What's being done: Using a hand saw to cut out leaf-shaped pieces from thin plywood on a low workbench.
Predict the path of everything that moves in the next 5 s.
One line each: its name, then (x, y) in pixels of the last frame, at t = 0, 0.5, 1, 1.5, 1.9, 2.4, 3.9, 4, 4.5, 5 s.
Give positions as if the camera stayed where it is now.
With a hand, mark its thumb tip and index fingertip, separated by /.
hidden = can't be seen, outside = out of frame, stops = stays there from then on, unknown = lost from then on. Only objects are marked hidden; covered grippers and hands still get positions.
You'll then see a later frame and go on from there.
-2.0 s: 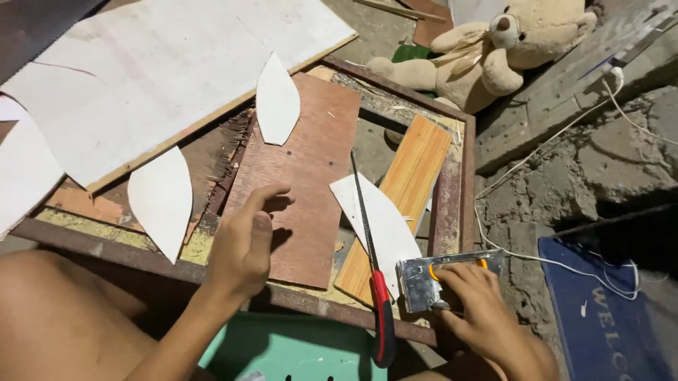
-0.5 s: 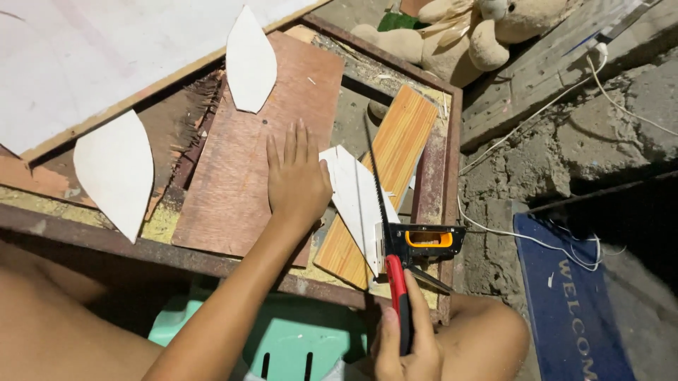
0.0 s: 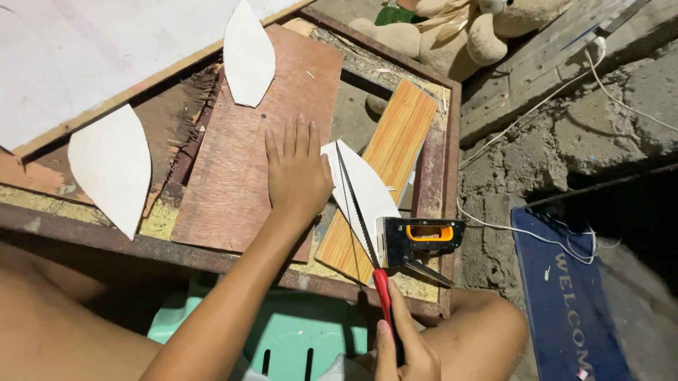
narrow hand saw with red and black handle: (378, 269) (373, 244) (344, 176) (418, 140) (385, 264) (379, 273) (343, 177) (346, 176) (374, 167) (376, 255)
right hand: (387, 323)/(391, 280) (380, 296)/(388, 250) (342, 206)/(351, 173) (420, 198)/(430, 155) (393, 322)/(404, 282) (391, 332)/(394, 283) (338, 210)/(345, 179) (343, 204)/(352, 175) (372, 210)/(379, 171) (381, 308)/(392, 263)

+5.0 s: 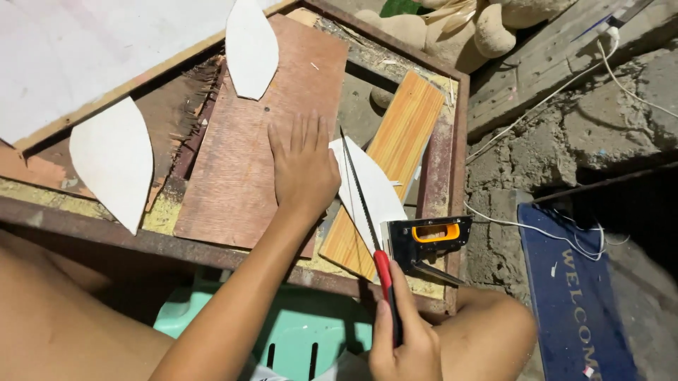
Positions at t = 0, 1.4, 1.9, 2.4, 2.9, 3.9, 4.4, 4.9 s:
narrow hand saw with red and black handle: (379, 252) (387, 193) (378, 248) (381, 250) (391, 248) hidden hidden hidden
right hand: (385, 305)/(396, 260) (390, 238)/(395, 194) (388, 305)/(395, 257) (394, 300)/(399, 270) (394, 292)/(409, 263) unknown

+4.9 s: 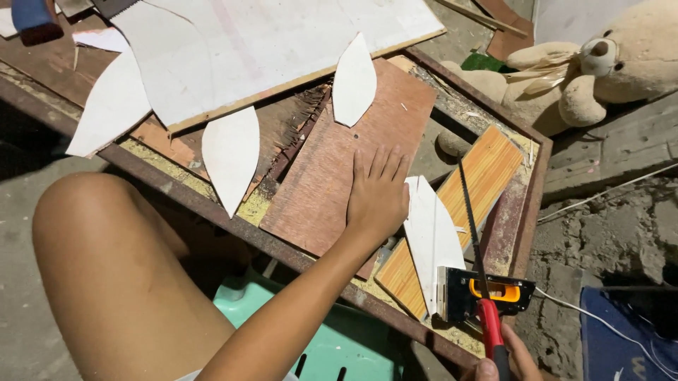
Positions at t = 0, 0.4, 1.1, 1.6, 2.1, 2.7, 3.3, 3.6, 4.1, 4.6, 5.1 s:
narrow hand saw with red and black handle: hidden (461, 311) (449, 284) (422, 180) (457, 284) (450, 301) (432, 174) (475, 246) (458, 294) (459, 312) (436, 319)

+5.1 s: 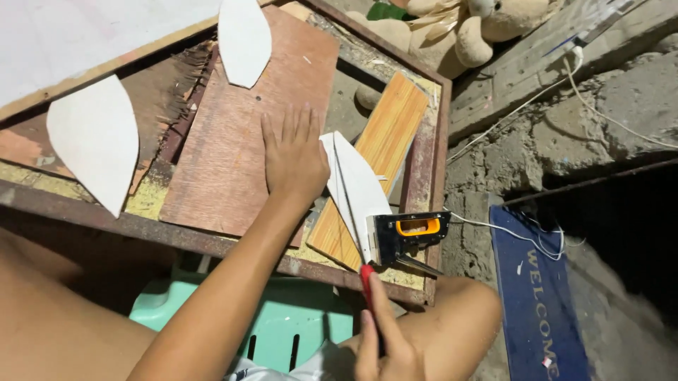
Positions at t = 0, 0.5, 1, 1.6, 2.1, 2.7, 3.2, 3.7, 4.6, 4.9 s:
narrow hand saw with red and black handle: (366, 266) (369, 254) (372, 252) (368, 250) (338, 162) (538, 181) (558, 219) (578, 257) (399, 265) (390, 269)
black and orange staple gun: (409, 236) (409, 236) (409, 236) (409, 236) (409, 236) (409, 236) (419, 229) outside outside hidden
left hand: (322, 142)/(314, 108) (323, 142)/(314, 108) (319, 166)/(318, 162) (324, 168)/(318, 164) (326, 167)/(321, 162) (352, 194)/(344, 171) (385, 251)/(420, 190) (209, 127)/(197, 74) (325, 173)/(322, 136) (326, 171)/(322, 135)
right hand: (368, 315)/(375, 270) (376, 307)/(384, 261) (379, 301)/(387, 257) (377, 304)/(382, 255) (339, 188)/(347, 162) (513, 241)/(516, 224) unknown

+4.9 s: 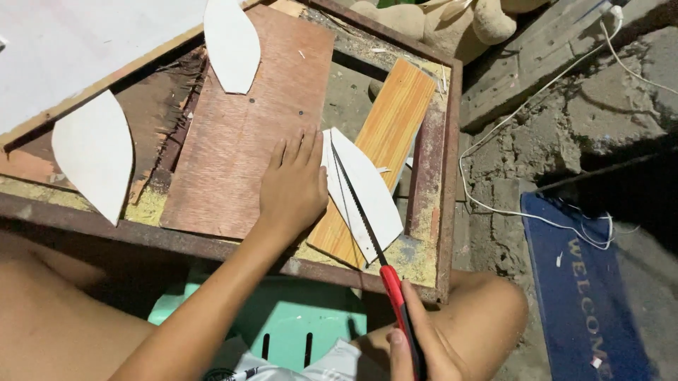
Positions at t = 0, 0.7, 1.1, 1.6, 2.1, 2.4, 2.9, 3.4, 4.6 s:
narrow hand saw with red and black handle: (387, 267) (358, 217) (336, 182) (335, 182) (335, 180) (334, 178) (346, 182) (357, 169) (345, 169)
left hand: (325, 168)/(320, 132) (325, 169)/(319, 135) (324, 171)/(318, 134) (326, 164)/(319, 130) (326, 165)/(320, 130) (326, 166)/(320, 131) (332, 171)/(335, 156) (327, 175)/(325, 136) (327, 174)/(326, 135)
right hand: (377, 331)/(407, 319) (365, 259)/(368, 217) (340, 214)/(342, 181) (339, 216)/(347, 181) (336, 215)/(347, 180) (338, 212)/(348, 177) (342, 212)/(351, 177) (354, 199)/(360, 168) (341, 196)/(351, 167)

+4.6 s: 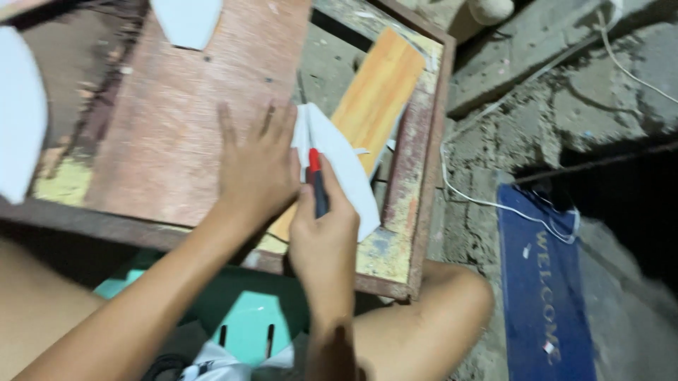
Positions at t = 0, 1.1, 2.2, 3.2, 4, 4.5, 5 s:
narrow hand saw with red and black handle: (314, 151) (355, 240) (352, 281) (319, 191) (347, 201) (348, 272) (301, 140)
left hand: (296, 153)/(297, 108) (296, 147)/(295, 103) (309, 189)/(294, 118) (293, 142)/(291, 123) (290, 140)/(290, 119) (291, 144)/(290, 119) (295, 142)/(290, 127)
right hand: (306, 182)/(321, 149) (360, 298)/(371, 253) (367, 344)/(365, 293) (328, 232)/(333, 192) (350, 257)/(361, 203) (358, 330)/(365, 271) (302, 162)/(294, 154)

